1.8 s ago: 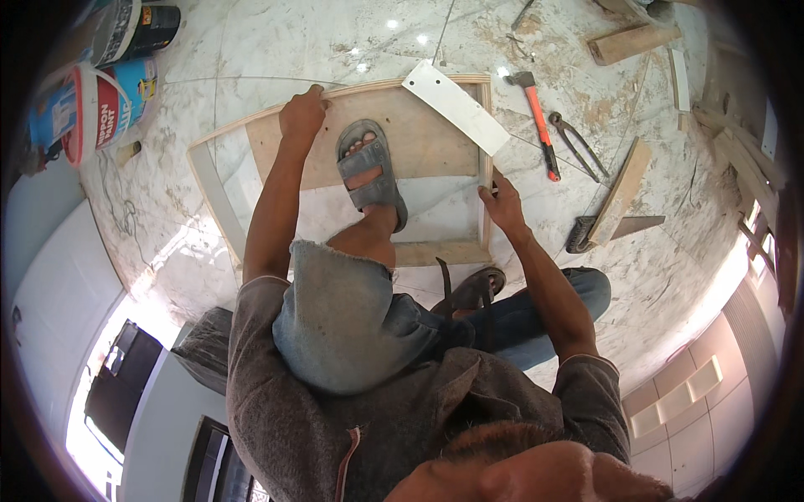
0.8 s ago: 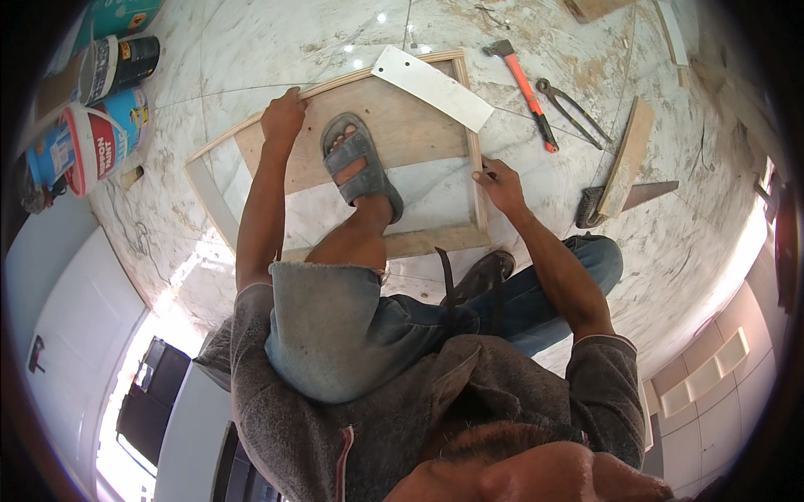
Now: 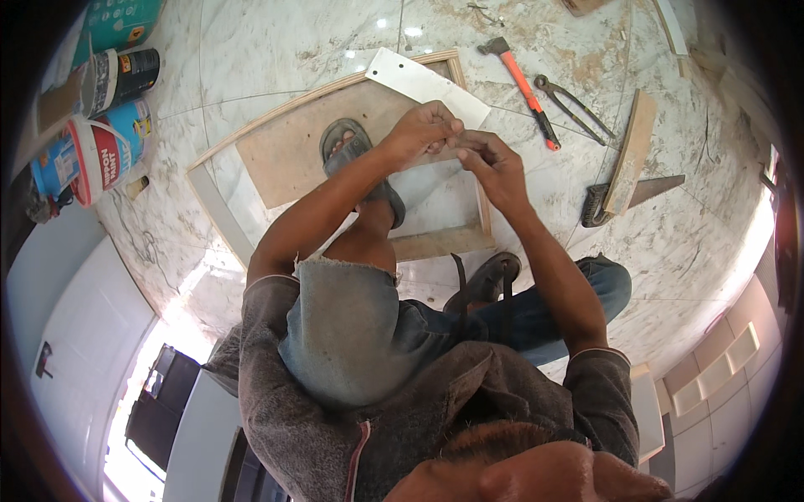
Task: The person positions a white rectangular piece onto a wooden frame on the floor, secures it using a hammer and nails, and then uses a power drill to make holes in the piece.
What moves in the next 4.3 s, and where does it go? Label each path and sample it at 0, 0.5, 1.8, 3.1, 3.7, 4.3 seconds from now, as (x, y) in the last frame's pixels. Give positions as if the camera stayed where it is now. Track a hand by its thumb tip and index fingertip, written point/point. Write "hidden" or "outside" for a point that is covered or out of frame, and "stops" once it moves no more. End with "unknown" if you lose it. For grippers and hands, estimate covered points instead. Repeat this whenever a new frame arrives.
orange-handled claw hammer: (524, 85) (524, 85) (521, 155) (507, 142) (514, 139) (517, 139)
small dark nail: (457, 138) (462, 152) (471, 103) stops
left hand: (460, 125)/(452, 127) (462, 144)/(465, 142) (470, 110)/(467, 94) (472, 106)/(463, 84) stops
right hand: (463, 149)/(462, 136) (467, 153)/(464, 147) (526, 211)/(526, 192) (521, 194)/(521, 177) stops

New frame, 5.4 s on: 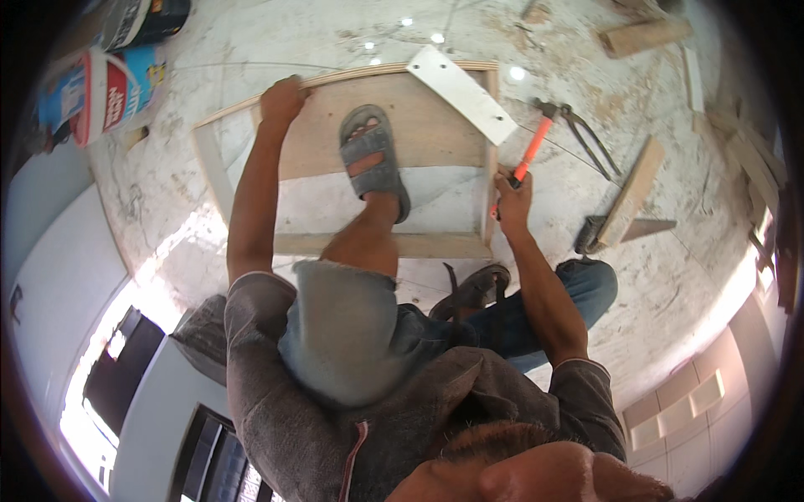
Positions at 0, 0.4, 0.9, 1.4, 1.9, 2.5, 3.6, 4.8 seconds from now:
orange-handled claw hammer: (530, 151) (529, 151) (530, 151) (525, 139) (526, 148) (524, 144) (537, 110) (526, 76)
left hand: (309, 89)/(298, 84) (258, 105)/(256, 100) (283, 99)/(267, 97) (291, 97)/(275, 92) (293, 98)/(279, 95) (291, 105)/(282, 98) (296, 89)/(291, 83) (365, 80)/(347, 69)
right hand: (500, 174)/(509, 173) (499, 176)/(509, 172) (498, 177)/(508, 174) (498, 175)/(511, 167) (501, 178)/(515, 170) (501, 184)/(515, 175) (522, 152)/(533, 144) (512, 108)/(518, 105)

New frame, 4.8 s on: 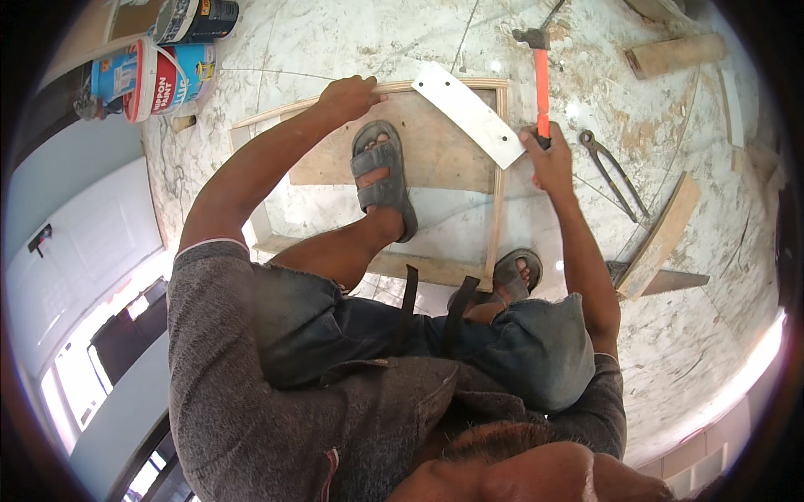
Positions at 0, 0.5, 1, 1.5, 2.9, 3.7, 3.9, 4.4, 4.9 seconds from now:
orange-handled claw hammer: (543, 98) (556, 112) (577, 116) (543, 139) (550, 173) (561, 174) (570, 166) (615, 169) (603, 195)
left hand: (383, 98)/(369, 86) (384, 97)/(369, 92) (386, 95)/(381, 86) (389, 95)/(383, 84) (436, 95)/(395, 80) (438, 96)/(401, 74) stops
right hand: (526, 132)/(535, 130) (570, 127)/(564, 112) (581, 134)/(580, 118) (549, 158)/(549, 143) (563, 222)/(569, 193) (573, 219)/(579, 191) (578, 224)/(585, 190) (589, 225)/(598, 190) (579, 229)/(587, 196)

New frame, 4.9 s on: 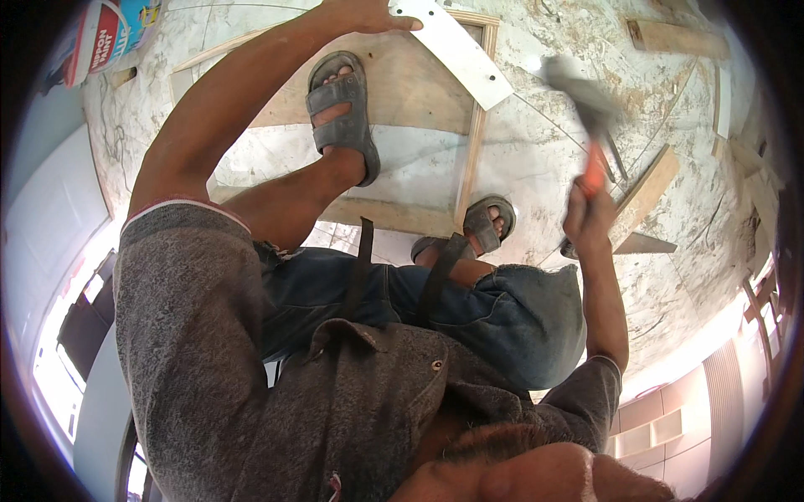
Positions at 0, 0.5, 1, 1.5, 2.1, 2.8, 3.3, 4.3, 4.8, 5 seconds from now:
orange-handled claw hammer: (594, 151) (535, 119) (563, 108) (592, 154) (538, 117) (536, 116) (506, 65) (535, 122) (584, 138) (575, 154)
left hand: (413, 26)/(370, 4) (413, 26)/(372, 3) (407, 30)/(365, 8) (411, 29)/(371, 7) (410, 23)/outside (411, 31)/(371, 5) (406, 27)/(375, 3) (395, 22)/(366, 3) (387, 8)/outside (418, 21)/(419, 9)
right hand: (566, 182)/(577, 149) (553, 168)/(560, 138) (566, 170)/(576, 134) (565, 176)/(580, 146) (556, 163)/(563, 133) (551, 166)/(555, 134) (528, 117)/(533, 83) (551, 165)/(555, 134) (566, 181)/(578, 162) (559, 189)/(570, 172)

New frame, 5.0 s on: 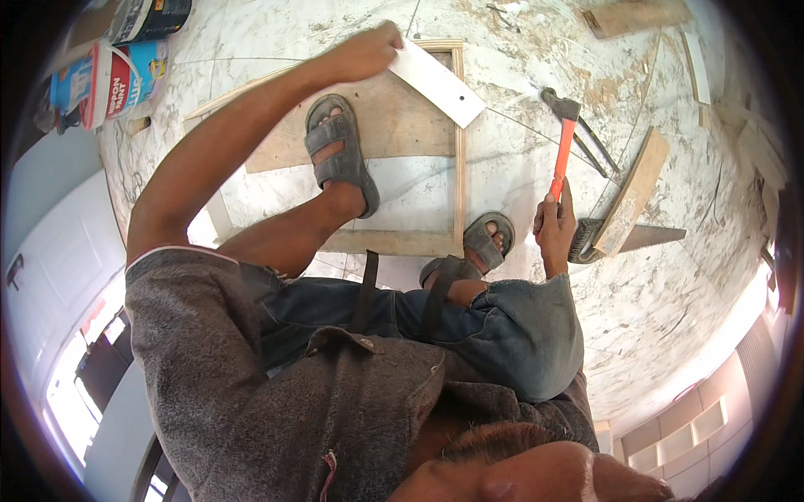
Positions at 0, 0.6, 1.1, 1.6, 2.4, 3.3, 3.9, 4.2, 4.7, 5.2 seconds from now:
orange-handled claw hammer: (562, 157) (553, 144) (536, 152) (510, 162) (505, 162) (522, 106) (512, 100) (515, 101) (509, 107) (516, 112)
small dark nail: hidden (451, 98) (462, 116) (459, 115) (459, 121) stops
left hand: (393, 56)/(394, 44) (470, 108)/(465, 101) (467, 121)/(461, 111) (463, 122)/(462, 105) (456, 122)/(463, 106) (315, 72)/(319, 53) (316, 78)/(315, 62) (325, 79)/(320, 58) stops
right hand: (551, 194)/(561, 176) (544, 189)/(554, 168) (536, 208)/(548, 176) (529, 217)/(533, 184) (531, 212)/(529, 183) (521, 157)/(525, 137) (515, 148)/(518, 129) (514, 140)/(514, 127) (500, 141)/(502, 136) (507, 149)/(511, 143)

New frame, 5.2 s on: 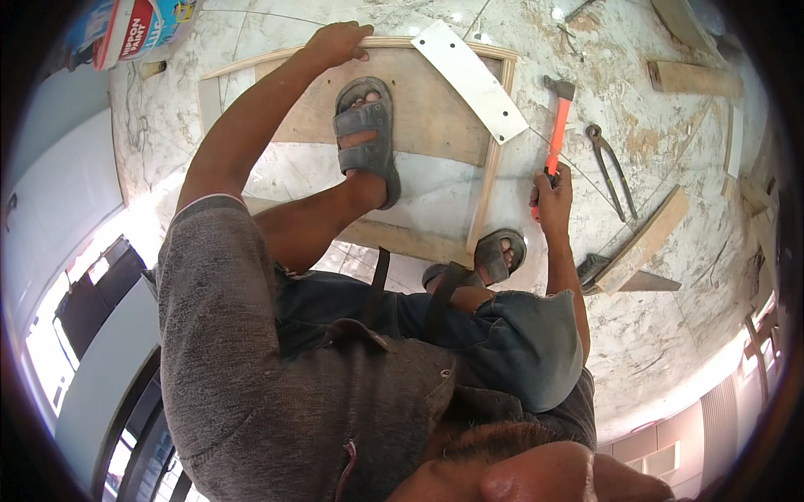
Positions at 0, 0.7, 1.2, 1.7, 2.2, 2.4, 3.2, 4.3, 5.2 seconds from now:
orange-handled claw hammer: (557, 138) (551, 176) (537, 182) (537, 184) (598, 228) (572, 188) (522, 86) (557, 141) (547, 171)
left hand: (365, 54)/(368, 33) (365, 55)/(367, 34) (366, 52)/(361, 37) (364, 53)/(359, 37) (364, 54)/(359, 37) (373, 50)/(369, 30) (427, 39)/(407, 33) (428, 39)/(416, 32) (423, 38)/(410, 30)
right hand: (539, 173)/(544, 167) (554, 223)/(565, 204) (557, 229)/(565, 204) (555, 233)/(561, 210) (572, 246)/(584, 223) (571, 234)/(581, 211) (545, 140)/(548, 109) (569, 183)/(571, 153) (572, 224)/(576, 196)

